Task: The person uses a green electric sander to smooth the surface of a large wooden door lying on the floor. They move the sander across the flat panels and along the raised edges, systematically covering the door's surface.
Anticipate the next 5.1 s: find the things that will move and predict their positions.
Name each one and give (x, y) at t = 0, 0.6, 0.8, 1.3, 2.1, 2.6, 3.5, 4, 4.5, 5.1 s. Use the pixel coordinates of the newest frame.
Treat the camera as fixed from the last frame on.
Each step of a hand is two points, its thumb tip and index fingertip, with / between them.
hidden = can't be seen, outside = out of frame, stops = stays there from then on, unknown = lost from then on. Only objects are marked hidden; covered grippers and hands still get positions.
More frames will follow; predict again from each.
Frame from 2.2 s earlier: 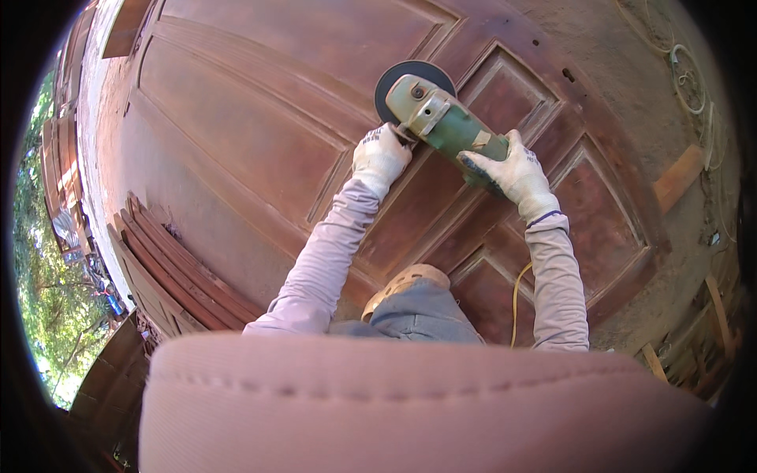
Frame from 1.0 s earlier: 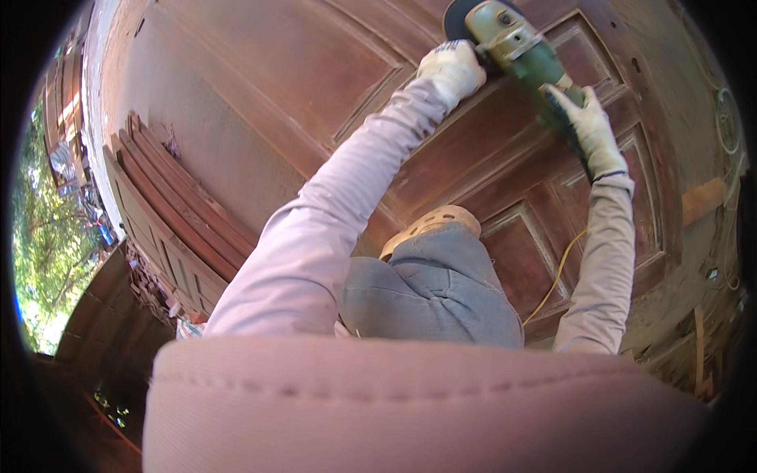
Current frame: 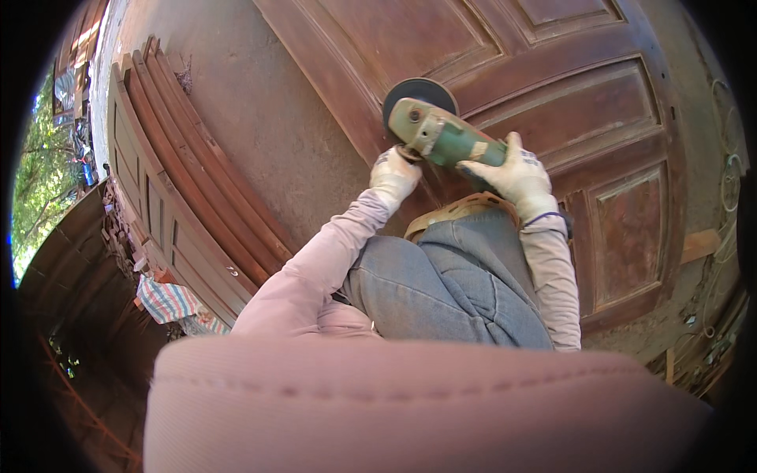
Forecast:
green electric sander: (440, 138) (525, 117) (460, 125) (452, 136) (518, 119) (475, 127) (501, 116) (491, 121) (527, 50) (581, 99)
left hand: (415, 163)/(413, 157) (482, 132)/(475, 131) (427, 146)/(424, 143) (427, 157)/(424, 154) (484, 134)/(478, 132) (445, 146)/(442, 142) (463, 131)/(459, 128) (458, 135)/(454, 133) (484, 58)/(474, 50) (541, 93)/(531, 83)
right hand: (465, 169)/(510, 145) (544, 150)/(565, 148) (481, 160)/(522, 146) (480, 164)/(523, 146) (543, 154)/(569, 151) (501, 160)/(537, 149) (526, 152)/(553, 147) (514, 165)/(547, 143) (545, 90)/(571, 95) (592, 139)/(605, 141)

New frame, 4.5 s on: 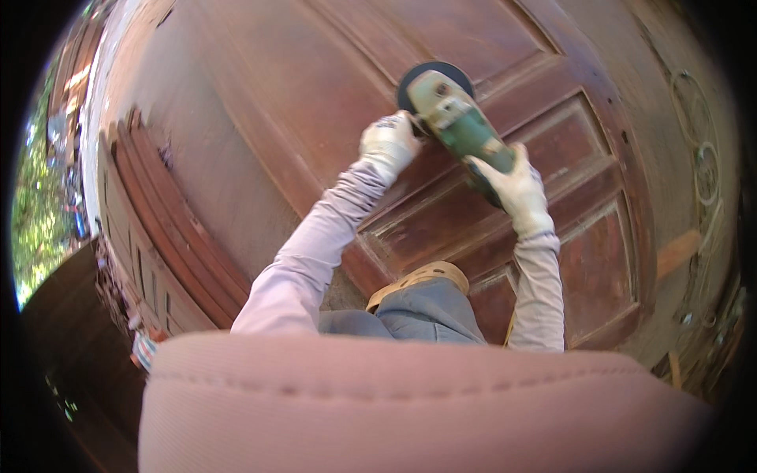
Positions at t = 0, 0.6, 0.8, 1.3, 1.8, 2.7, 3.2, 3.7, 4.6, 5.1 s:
green electric sander: (455, 119) (517, 154) (568, 125) (515, 129) (454, 223) (525, 344) (535, 355) (511, 267) (513, 388) (598, 354)
left hand: (417, 136)/(408, 128) (477, 158)/(467, 150) (528, 122)/(517, 116) (477, 126)/(465, 118) (421, 204)/(422, 192) (519, 328)/(521, 316) (533, 332)/(533, 325) (494, 246)/(491, 235) (525, 368)/(526, 365) (603, 330)/(603, 325)
right hand: (472, 162)/(505, 154) (529, 196)/(549, 190) (580, 166)/(584, 163) (529, 176)/(550, 173) (449, 274)/(484, 259) (498, 360)/(506, 362) (516, 366)/(513, 365) (492, 310)/(507, 310) (501, 395)/(489, 391) (585, 369)/(569, 367)

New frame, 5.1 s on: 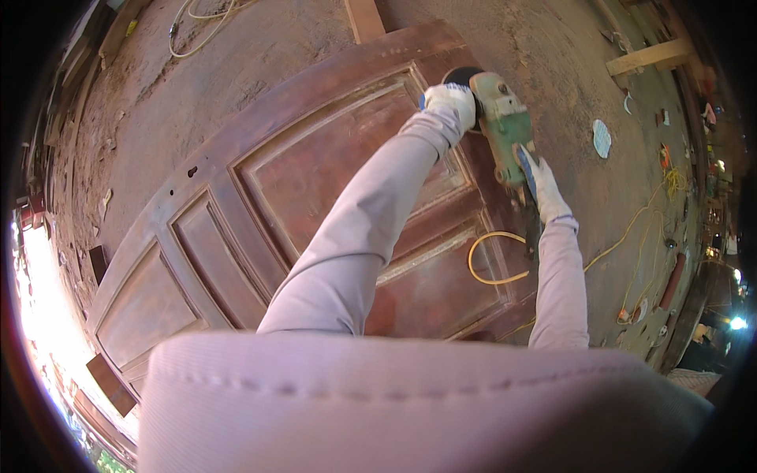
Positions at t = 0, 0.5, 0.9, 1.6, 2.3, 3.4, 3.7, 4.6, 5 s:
green electric sander: (505, 118) (406, 40) (332, 75) (406, 65) (202, 151) (281, 159) (342, 263) (348, 219) (440, 179)
left hand: (463, 116)/(461, 113) (365, 55)/(358, 53) (292, 102)/(286, 104) (362, 84)/(357, 82) (192, 183)/(191, 184) (255, 196)/(252, 193) (312, 280)/(306, 273) (328, 249)/(319, 245) (395, 207)/(395, 205)
right hand: (521, 149)/(529, 158) (423, 59)/(445, 72) (351, 93)/(386, 85) (426, 85)/(447, 89) (207, 165)/(251, 134) (312, 183)/(333, 172) (387, 287)/(389, 266) (388, 253)/(401, 215) (470, 215)/(477, 196)

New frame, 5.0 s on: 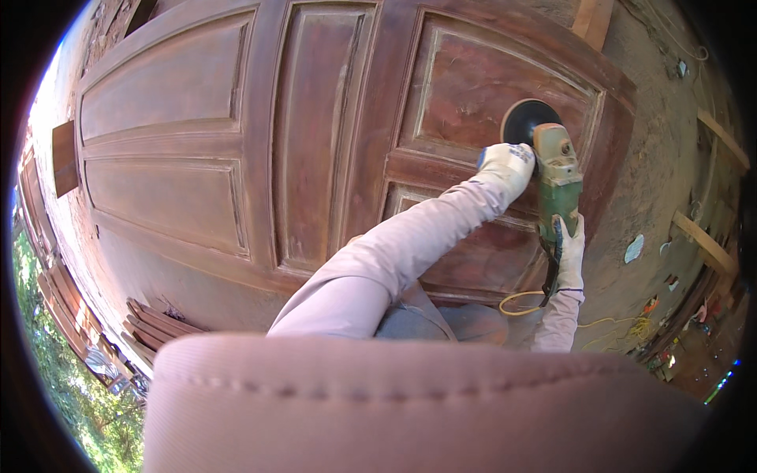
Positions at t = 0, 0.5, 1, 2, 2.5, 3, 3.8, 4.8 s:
green electric sander: (558, 175) (501, 143) (531, 160) (517, 130) (513, 124) (544, 136) (528, 129) (513, 101)
left hand: (517, 163)/(514, 161) (457, 152)/(448, 143) (488, 164)/(481, 156) (480, 150)/(468, 143) (479, 146)/(467, 142) (499, 144)/(493, 138) (484, 140)/(477, 134) (470, 109)/(460, 105)
right hand: (553, 216)/(562, 207) (511, 186)/(530, 174) (537, 202)/(550, 190) (538, 173)/(554, 153) (537, 167)/(552, 144) (553, 179)/(565, 163) (539, 173)/(551, 160) (526, 146)/(540, 137)

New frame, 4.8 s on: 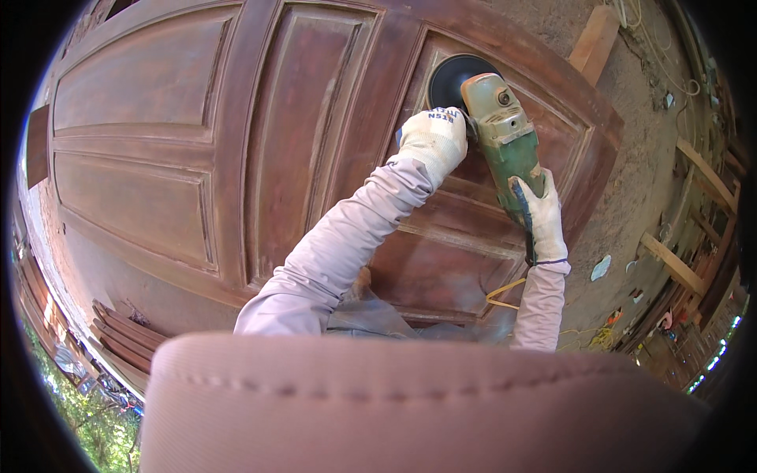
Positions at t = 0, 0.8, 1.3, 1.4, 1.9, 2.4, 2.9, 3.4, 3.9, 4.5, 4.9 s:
green electric sander: (505, 132) (525, 144) (504, 136) (502, 131) (504, 135) (506, 128) (525, 153) (529, 156) (521, 164) (543, 164) (566, 183)
left hand: (460, 136)/(449, 130) (478, 140)/(474, 140) (459, 140)/(454, 139) (455, 136)/(449, 136) (461, 139)/(454, 139) (460, 133)/(454, 134) (484, 149)/(484, 148) (486, 149)/(484, 148) (479, 156)/(474, 153) (503, 153)/(503, 151) (531, 170)/(530, 168)
right hand: (513, 180)/(527, 171) (528, 189)/(537, 182) (513, 187)/(524, 178) (510, 182)/(524, 173) (510, 187)/(525, 178) (512, 180)/(526, 172) (522, 201)/(529, 197) (528, 201)/(538, 195) (515, 208)/(527, 202) (537, 204)/(547, 202) (557, 218)/(561, 216)

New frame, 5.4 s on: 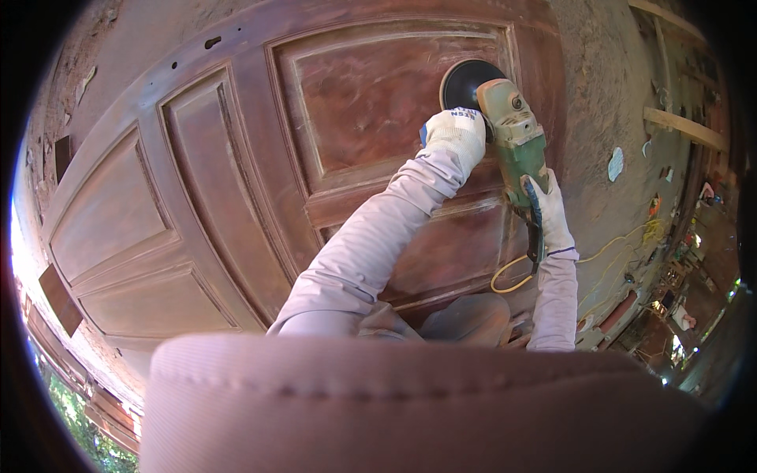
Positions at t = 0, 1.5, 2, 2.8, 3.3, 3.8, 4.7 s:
green electric sander: (516, 134) (513, 110) (518, 126) (503, 145) (386, 143) (507, 141) (510, 138)
left hand: (469, 142)/(469, 138) (476, 124)/(471, 120) (479, 138)/(468, 134) (466, 163)/(455, 156) (355, 165)/(346, 159) (463, 154)/(458, 149) (465, 148)/(463, 145)
right hand: (524, 176)/(531, 169) (528, 153)/(537, 145) (533, 163)/(537, 151) (518, 186)/(529, 171) (427, 185)/(459, 153) (514, 186)/(523, 176) (519, 179)/(526, 171)

